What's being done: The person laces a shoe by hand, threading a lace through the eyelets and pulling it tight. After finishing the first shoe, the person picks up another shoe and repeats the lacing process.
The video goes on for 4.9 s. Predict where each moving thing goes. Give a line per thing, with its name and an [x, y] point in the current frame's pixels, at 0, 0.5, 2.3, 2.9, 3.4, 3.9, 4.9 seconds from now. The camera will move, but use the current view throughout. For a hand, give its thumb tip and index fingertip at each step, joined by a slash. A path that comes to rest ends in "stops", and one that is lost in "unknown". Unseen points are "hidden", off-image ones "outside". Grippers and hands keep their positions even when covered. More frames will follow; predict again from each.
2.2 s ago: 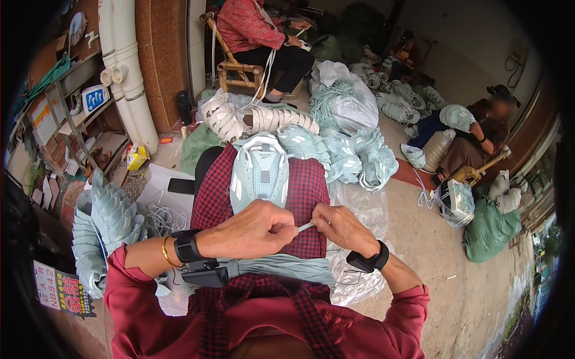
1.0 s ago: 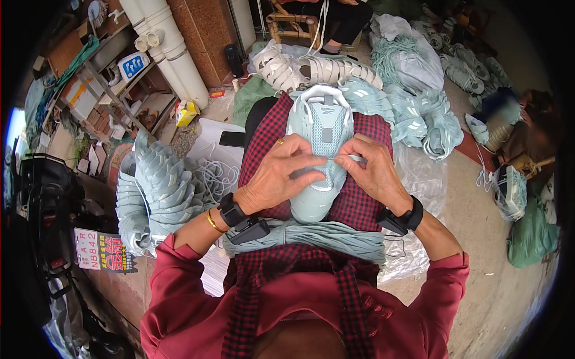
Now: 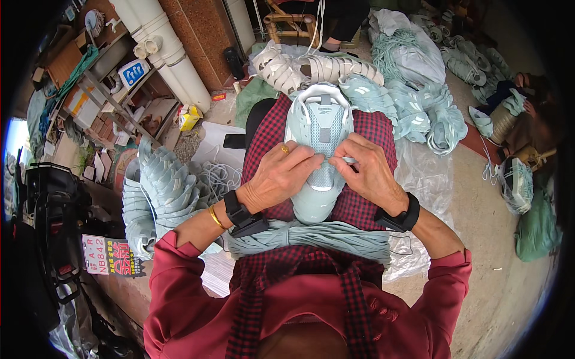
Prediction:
light blue flat shoelace: [327, 160] [326, 158] [278, 155] [320, 155] [314, 155] [341, 160] [318, 156]
left hand: [312, 169]/[319, 158] [319, 168]/[315, 153] [103, 141]/[99, 141] [287, 162]/[291, 150] [189, 153]/[195, 144] [93, 175]/[87, 171] [294, 126]/[299, 118]
right hand: [335, 162]/[342, 157] [337, 162]/[337, 152] [349, 162]/[343, 150] [371, 162]/[358, 139] [411, 165]/[405, 156] [497, 201]/[497, 196] [346, 142]/[348, 139]

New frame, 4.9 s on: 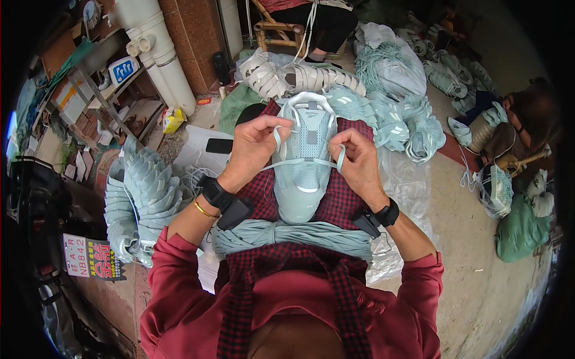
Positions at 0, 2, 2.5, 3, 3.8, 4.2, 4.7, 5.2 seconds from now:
light blue flat shoelace: [304, 161] [307, 161] [306, 160] [309, 156] [326, 164] [330, 172] [317, 163] [322, 164]
left hand: [283, 131]/[288, 124] [285, 157]/[299, 144] [283, 165]/[292, 154] [289, 166]/[293, 154] [295, 152]/[290, 145] [290, 154]/[285, 152] [306, 147]/[302, 146] [308, 146]/[317, 142]
right hand: [331, 148]/[332, 145] [331, 162]/[326, 145] [334, 179]/[333, 160] [329, 168]/[332, 148] [328, 128]/[331, 133] [323, 156]/[327, 153] [324, 127]/[324, 138] [321, 137]/[322, 137]

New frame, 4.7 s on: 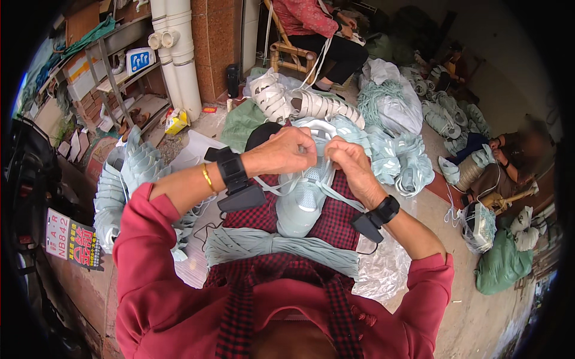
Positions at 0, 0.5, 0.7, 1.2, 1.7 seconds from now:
light blue flat shoelace: [318, 183] [322, 184] [317, 181] [306, 182] [323, 187]
left hand: [309, 167]/[305, 165] [312, 166]/[320, 164] [306, 172]/[319, 165] [323, 236]/[340, 237] [320, 167]/[323, 171]
right hand: [329, 151]/[327, 161] [325, 159]/[325, 160] [324, 159]/[326, 160] [317, 161]/[322, 163] [326, 165]/[328, 162]

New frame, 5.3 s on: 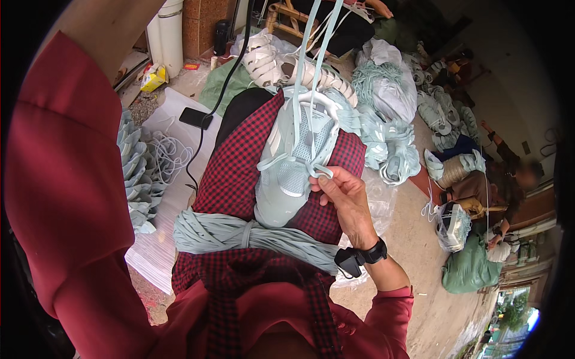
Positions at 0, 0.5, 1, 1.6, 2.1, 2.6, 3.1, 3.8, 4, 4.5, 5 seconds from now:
light blue flat shoelace: [304, 148] [302, 146] [305, 148] [298, 147] [296, 148] [299, 148] [303, 149] [303, 147] [309, 128] [313, 122] [306, 128]
right hand: [321, 179]/[316, 171] [349, 136]/[344, 122] [335, 99]/[335, 118] [316, 98]/[312, 118] [320, 98]/[314, 119] [330, 99]/[325, 116] [326, 110]/[326, 130] [316, 98]/[316, 114] [319, 70]/[320, 77] [346, 80]/[342, 90] [325, 131]/[323, 130]

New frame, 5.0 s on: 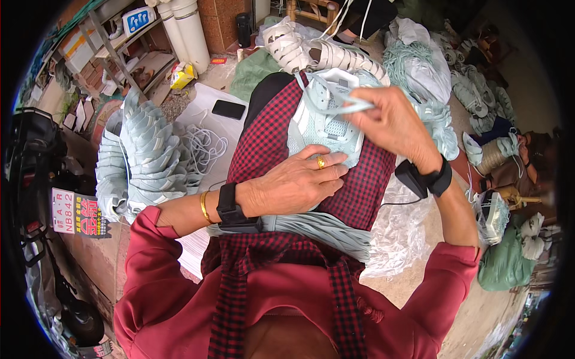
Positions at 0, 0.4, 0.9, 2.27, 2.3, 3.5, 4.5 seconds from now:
light blue flat shoelace: [334, 108] [333, 123] [333, 120] [332, 104] [332, 103] [326, 114] [344, 98]
left hand: [327, 191]/[336, 182] [329, 195]/[339, 184] [326, 167]/[331, 159] [313, 143]/[312, 138] [314, 141]/[314, 135] [304, 135]/[309, 135] [314, 146]/[312, 139]
right hand: [353, 110]/[352, 109] [343, 145]/[353, 137] [344, 145]/[346, 135] [336, 106]/[334, 100] [336, 107]/[335, 102] [342, 131]/[340, 117] [353, 116]/[362, 111]

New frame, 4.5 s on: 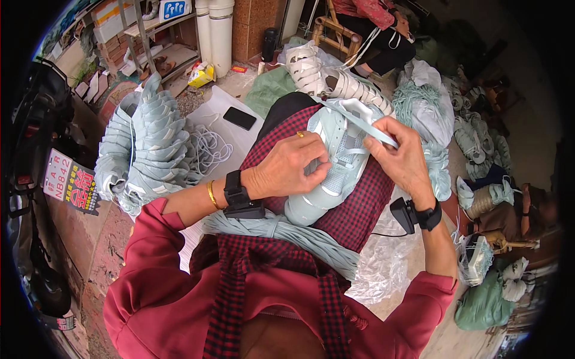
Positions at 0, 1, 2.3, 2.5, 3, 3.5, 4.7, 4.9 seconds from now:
light blue flat shoelace: [358, 127] [357, 133] [331, 92] [350, 108] [354, 129] [355, 133] [369, 149] [380, 140]
left hand: [322, 166]/[322, 160] [329, 199]/[335, 186] [337, 188]/[353, 129] [334, 183]/[348, 128] [313, 177]/[325, 137] [317, 173]/[336, 149] [320, 179]/[342, 142] [331, 186]/[348, 134]
right hand: [362, 145]/[370, 142] [361, 151]/[362, 147] [327, 39]/[329, 43] [351, 57]/[352, 66] [363, 133]/[368, 131] [357, 145]/[358, 132] [397, 116]/[392, 118] [423, 81]/[411, 87]

